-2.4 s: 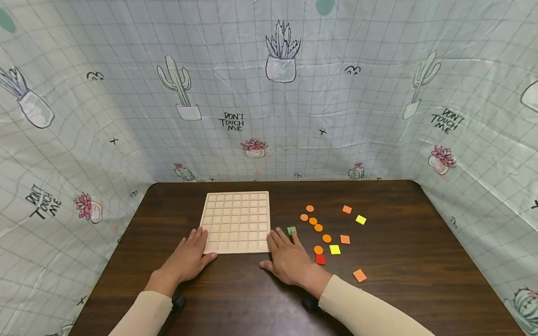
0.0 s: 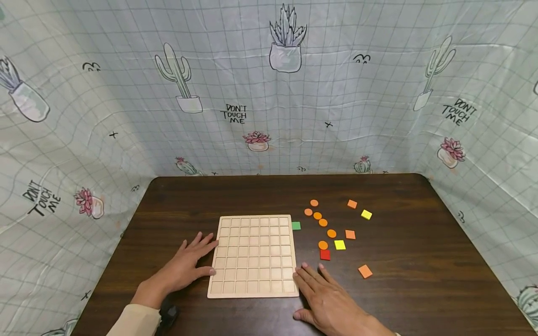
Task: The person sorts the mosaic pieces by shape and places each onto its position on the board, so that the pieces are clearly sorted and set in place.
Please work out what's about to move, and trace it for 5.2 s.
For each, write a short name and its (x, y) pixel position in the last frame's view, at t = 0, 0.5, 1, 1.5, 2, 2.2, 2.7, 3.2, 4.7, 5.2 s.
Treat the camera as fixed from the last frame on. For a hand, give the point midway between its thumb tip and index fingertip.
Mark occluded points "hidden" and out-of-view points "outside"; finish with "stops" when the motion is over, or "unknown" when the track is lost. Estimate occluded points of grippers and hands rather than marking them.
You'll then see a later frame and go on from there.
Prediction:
wooden grid board: (254, 255) (254, 255) (254, 255) (254, 255) (254, 255) (254, 255) (254, 255) (256, 256) (272, 256) (272, 256)
green square tile: (296, 226) (296, 226) (296, 226) (296, 226) (296, 226) (296, 226) (296, 226) (305, 219) (285, 213) (280, 216)
right hand: (294, 290) (294, 290) (305, 258) (305, 220) (299, 223) (299, 223) (298, 226) (307, 219) (289, 213) (284, 215)

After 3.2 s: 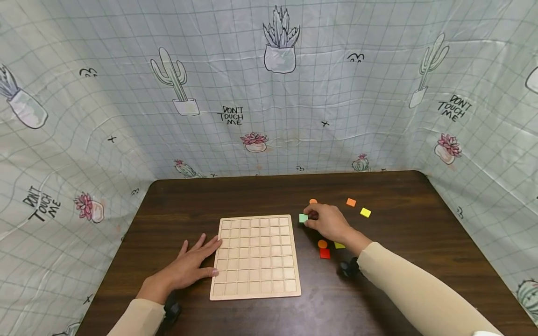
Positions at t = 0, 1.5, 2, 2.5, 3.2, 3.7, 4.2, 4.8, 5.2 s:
wooden grid board: (256, 256) (272, 255) stops
green square tile: (303, 218) (284, 212) (279, 215) (279, 219) stops
left hand: (225, 253) (239, 252) (238, 250) unknown
right hand: (306, 218) (288, 213) (283, 215) stops

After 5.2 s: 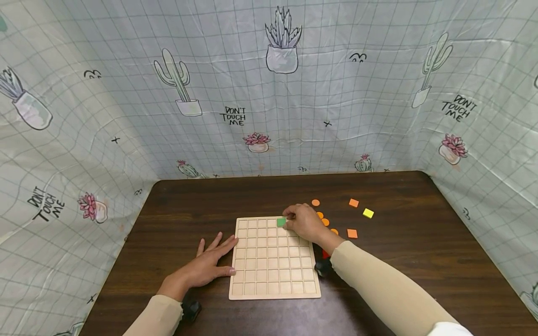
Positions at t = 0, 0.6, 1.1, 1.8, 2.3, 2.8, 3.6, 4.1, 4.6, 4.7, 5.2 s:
orange square tile: hidden hidden (369, 270) (369, 270) (369, 270) (369, 271) (374, 255) (375, 253) (372, 249) (371, 249) (351, 238)
right hand: (285, 219) (307, 212) (352, 221) (365, 264) (365, 265) (367, 270) (372, 255) (374, 253) (373, 249) (371, 249) (351, 238)

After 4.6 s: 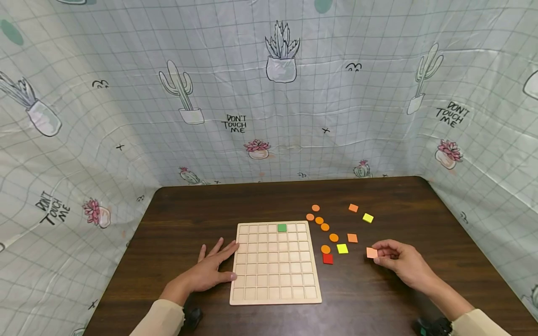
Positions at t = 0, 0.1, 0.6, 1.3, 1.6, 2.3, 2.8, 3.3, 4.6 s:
orange square tile: (372, 253) (370, 252) (350, 242) (317, 227) (305, 226) (284, 231) (281, 234) stops
right hand: (372, 252) (370, 252) (350, 242) (319, 228) (307, 226) (287, 230) (285, 234) (285, 237) (290, 231)

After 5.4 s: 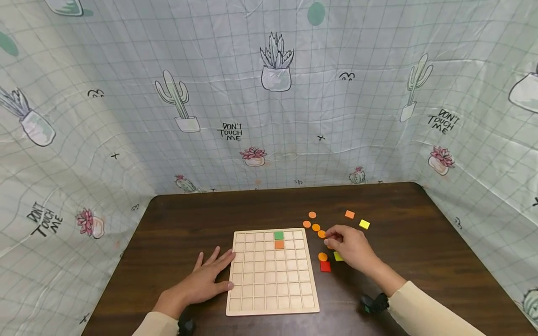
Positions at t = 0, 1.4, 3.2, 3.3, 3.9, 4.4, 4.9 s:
right hand: (326, 239) (328, 267) (325, 271) (325, 271) (328, 266) (329, 265) (325, 262)

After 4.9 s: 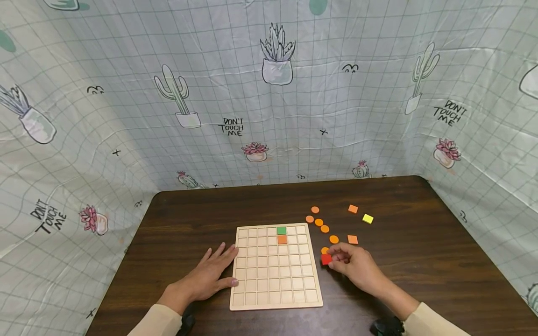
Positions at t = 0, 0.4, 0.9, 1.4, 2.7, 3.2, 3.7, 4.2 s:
red square tile: (326, 259) (321, 251) (304, 241) (287, 241) (284, 249) stops
right hand: (328, 257) (323, 250) (307, 240) (292, 240) (287, 248) (287, 247) (287, 247) (297, 241)

